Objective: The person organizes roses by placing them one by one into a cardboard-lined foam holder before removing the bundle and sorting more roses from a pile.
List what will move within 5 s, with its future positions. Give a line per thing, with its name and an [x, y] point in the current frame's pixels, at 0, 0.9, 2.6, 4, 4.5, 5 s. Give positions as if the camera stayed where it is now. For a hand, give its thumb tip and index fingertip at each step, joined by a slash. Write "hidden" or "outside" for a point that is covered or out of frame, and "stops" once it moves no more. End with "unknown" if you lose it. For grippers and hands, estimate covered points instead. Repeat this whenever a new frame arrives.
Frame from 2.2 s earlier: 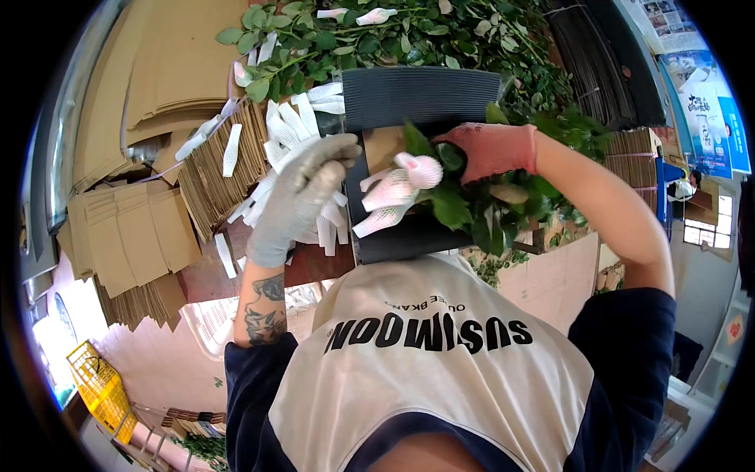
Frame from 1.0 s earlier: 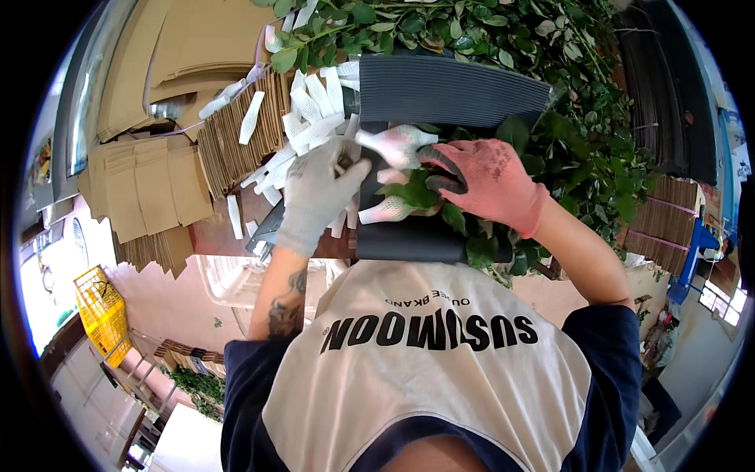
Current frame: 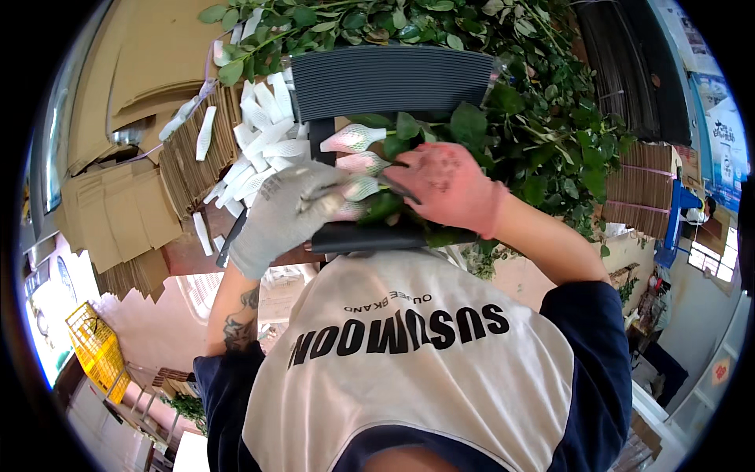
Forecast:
large pink rose in white netting: [360, 186] [359, 216] hidden [367, 181] [356, 125] [371, 153]
left hand: [337, 189]/[339, 170] [335, 197]/[354, 197] [377, 182]/[404, 147] [349, 148]/[353, 124] [356, 194]/[347, 156] [350, 191]/[358, 156]
right hand: [414, 197]/[395, 170] [429, 213]/[407, 168] unknown

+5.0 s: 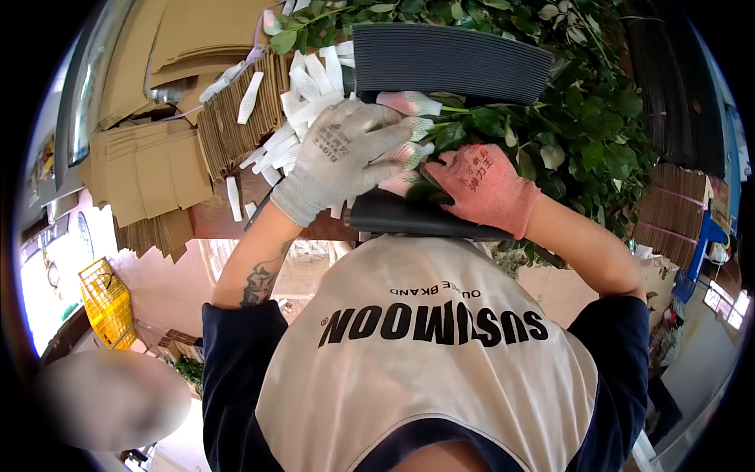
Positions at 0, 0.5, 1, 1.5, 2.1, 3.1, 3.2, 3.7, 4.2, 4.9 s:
left hand: [394, 171]/[406, 137] [351, 140]/[361, 130] [376, 169]/[366, 172] [395, 170]/[370, 157] [378, 197]/[366, 189] [364, 197]/[354, 193] [358, 196]/[348, 192] [357, 179]/[350, 181] [381, 159]/[370, 152] [409, 235]/[411, 191]
right hand: [446, 203]/[434, 166] [439, 191]/[425, 172] [439, 194]/[420, 165] [442, 199]/[425, 168] [437, 202]/[417, 169] [443, 199]/[427, 165] [443, 200]/[426, 165] [440, 204]/[424, 169] [442, 203]/[427, 177] [481, 148]/[474, 113]

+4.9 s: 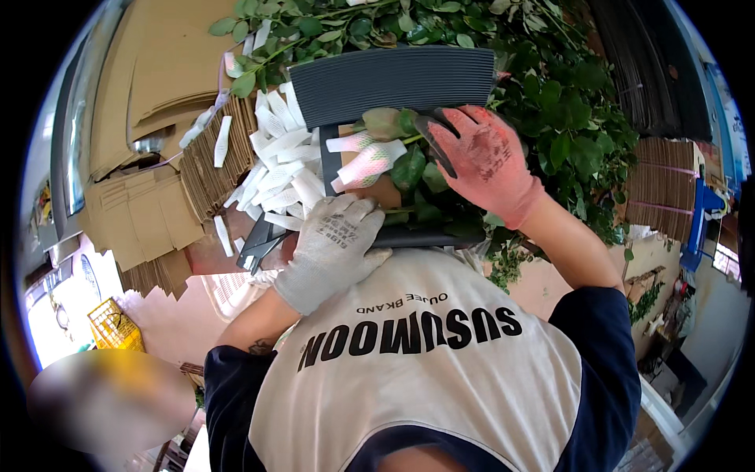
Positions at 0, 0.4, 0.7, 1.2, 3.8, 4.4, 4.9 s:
large pink rose in white netting: [373, 159] [535, 92] hidden hidden hidden hidden hidden
right hand: [440, 160]/[428, 126] [574, 92]/[582, 62] unknown

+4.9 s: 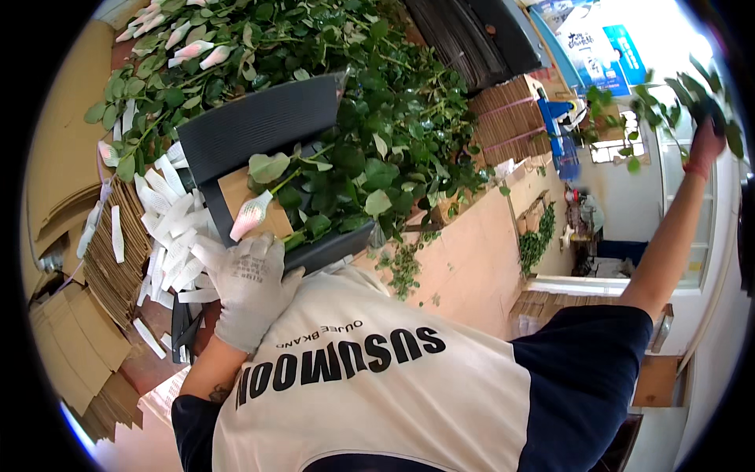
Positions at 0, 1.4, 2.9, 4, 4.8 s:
pink rose with leafy stem: [705, 112] [252, 235] hidden [254, 231] [254, 231]
white foam net sleeve: [249, 217] [249, 217] [240, 215] [227, 219] hidden
left hand: [295, 276]/[277, 242] [295, 282]/[272, 255] [299, 278]/[268, 241] [188, 241]/[187, 234] [280, 260]/[250, 224]
right hand: [699, 106]/[700, 98] [291, 226]/[270, 216] [283, 205]/[265, 193] [276, 207]/[256, 197] [342, 160]/[321, 143]

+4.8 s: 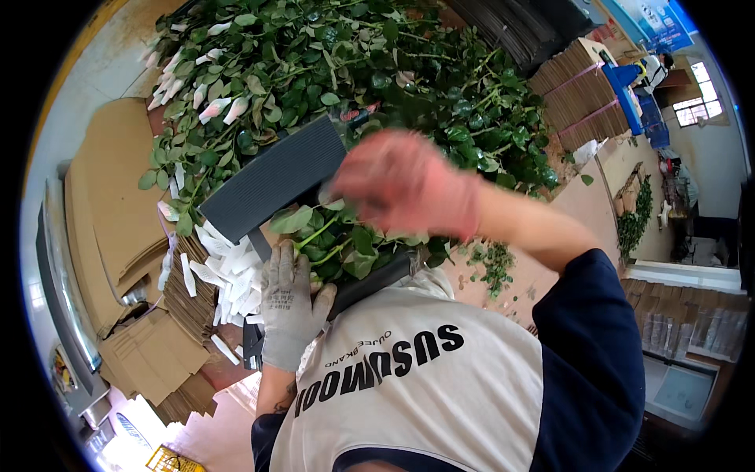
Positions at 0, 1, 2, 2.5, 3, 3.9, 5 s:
pink rose with leafy stem: hidden hidden [214, 2] hidden [283, 228] [282, 231] [275, 239]
white foam net sleeve: hidden hidden [213, 3] [242, 103] [294, 219] [287, 230] hidden
left hand: [328, 290]/[299, 258] [338, 290]/[306, 257] [341, 290]/[308, 258] [337, 285]/[309, 258] [342, 281]/[312, 252] [262, 258]/[254, 241] [306, 279]/[297, 250]
right hand: [367, 196]/[341, 183] [444, 157]/[432, 148] outside unknown

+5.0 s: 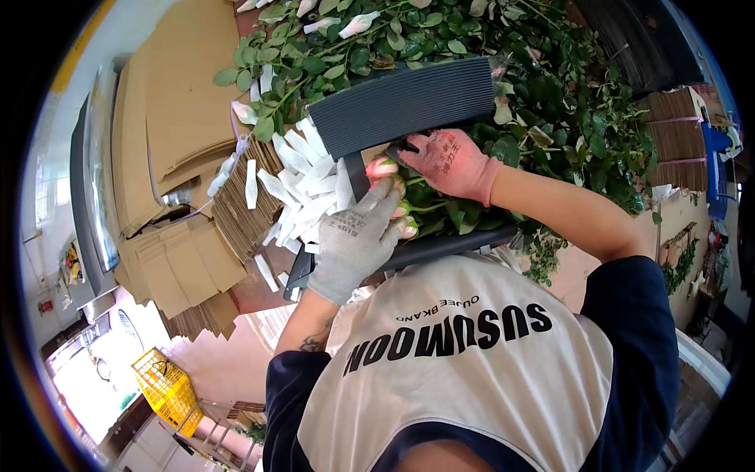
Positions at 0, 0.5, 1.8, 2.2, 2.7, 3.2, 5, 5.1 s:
left hand: [398, 221]/[395, 188] [372, 184]/[369, 167] [395, 221]/[379, 182] [405, 217]/[385, 176] [409, 218]/[387, 178] [416, 208]/[401, 167] [237, 131]/[228, 117] [243, 134]/[234, 120]
right hand: [425, 167]/[405, 153] [423, 166]/[404, 154] [432, 100]/[398, 81] outside outside outside outside outside

